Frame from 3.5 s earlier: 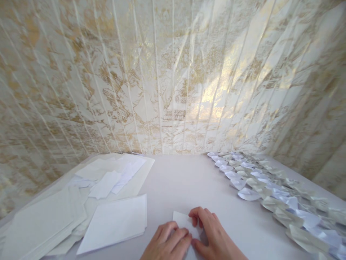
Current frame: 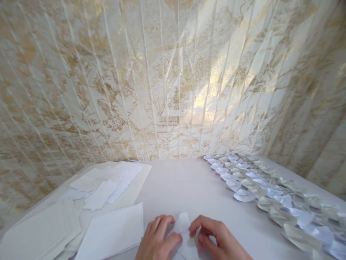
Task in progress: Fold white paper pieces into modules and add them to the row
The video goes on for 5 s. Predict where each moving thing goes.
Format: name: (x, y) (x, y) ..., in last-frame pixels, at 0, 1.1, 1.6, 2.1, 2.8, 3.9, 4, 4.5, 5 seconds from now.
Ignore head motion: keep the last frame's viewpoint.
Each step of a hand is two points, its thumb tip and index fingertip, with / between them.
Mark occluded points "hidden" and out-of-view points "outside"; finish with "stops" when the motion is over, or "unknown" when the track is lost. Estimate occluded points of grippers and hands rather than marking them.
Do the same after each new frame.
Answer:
white paper sheet: (185, 237) (184, 241) (179, 237) (178, 234) (181, 222) (181, 227) (181, 226) (181, 226) (178, 226)
left hand: (173, 240)/(179, 242) (176, 243)/(183, 248) (172, 236)/(173, 240) (169, 236)/(175, 226) (172, 225)/(175, 225) (171, 233)/(171, 239) (171, 229)/(171, 235) (169, 225)/(171, 228) (168, 226)/(175, 226)
right hand: (203, 237)/(191, 235) (195, 249)/(184, 241) (189, 231)/(186, 233) (189, 235)/(182, 224) (183, 240)/(186, 230) (190, 226)/(193, 235) (191, 224)/(194, 232) (193, 223)/(193, 229) (180, 237)/(177, 240)

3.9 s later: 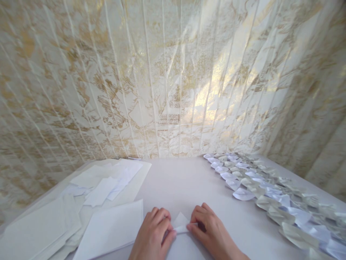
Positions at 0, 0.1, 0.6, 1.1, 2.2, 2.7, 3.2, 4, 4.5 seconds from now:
white paper sheet: (181, 225) (181, 224) (180, 223) (178, 223) (181, 224) (180, 224) (177, 217) (182, 221) (181, 225)
left hand: (170, 230)/(171, 236) (171, 226)/(171, 232) (169, 222)/(170, 225) (168, 223)/(175, 223) (173, 231)/(175, 229) (175, 232)/(174, 232) (174, 223)/(176, 205) (178, 219)/(177, 209) (180, 221)/(178, 221)
right hand: (189, 224)/(193, 232) (190, 221)/(193, 229) (192, 220)/(193, 226) (179, 234)/(177, 237) (189, 230)/(183, 228) (187, 230)/(186, 230) (191, 221)/(183, 222) (189, 222)/(174, 218) (187, 224)/(173, 212)

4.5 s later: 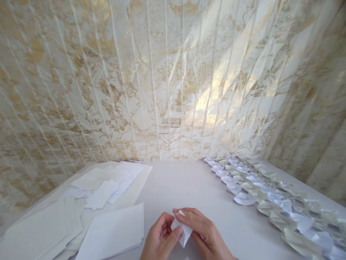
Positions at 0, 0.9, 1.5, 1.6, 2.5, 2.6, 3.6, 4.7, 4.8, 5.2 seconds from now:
left hand: (181, 225)/(179, 226) (177, 220)/(177, 238) (177, 219)/(181, 236) (176, 219)/(182, 234) (176, 219)/(181, 220) (178, 221)/(182, 227) (177, 230)/(179, 233) (180, 223)/(172, 234) (180, 223)/(171, 235) (181, 221)/(176, 232)
right hand: (189, 228)/(175, 215) (179, 237)/(181, 231) (184, 230)/(187, 230) (185, 226)/(187, 227) (187, 228)/(183, 221) (187, 224)/(185, 220) (183, 230)/(180, 222) (185, 222)/(185, 227) (184, 221)/(187, 228) (183, 224)/(187, 235)

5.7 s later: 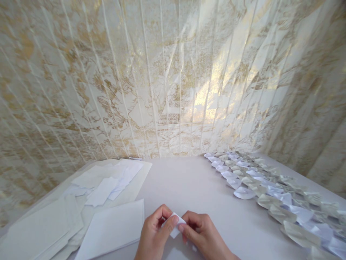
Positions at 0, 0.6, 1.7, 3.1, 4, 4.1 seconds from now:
white paper sheet: (176, 225) (180, 219) (178, 207) (183, 222) (178, 212) (180, 212)
left hand: (176, 214)/(170, 228) (179, 214)/(175, 226) (176, 213)/(176, 204) (179, 214)/(178, 213) (174, 209)/(178, 216) (179, 213)/(180, 218)
right hand: (176, 223)/(183, 238) (184, 214)/(190, 230) (187, 214)/(180, 203) (186, 212)/(184, 207) (191, 203)/(187, 203) (182, 218)/(185, 220)

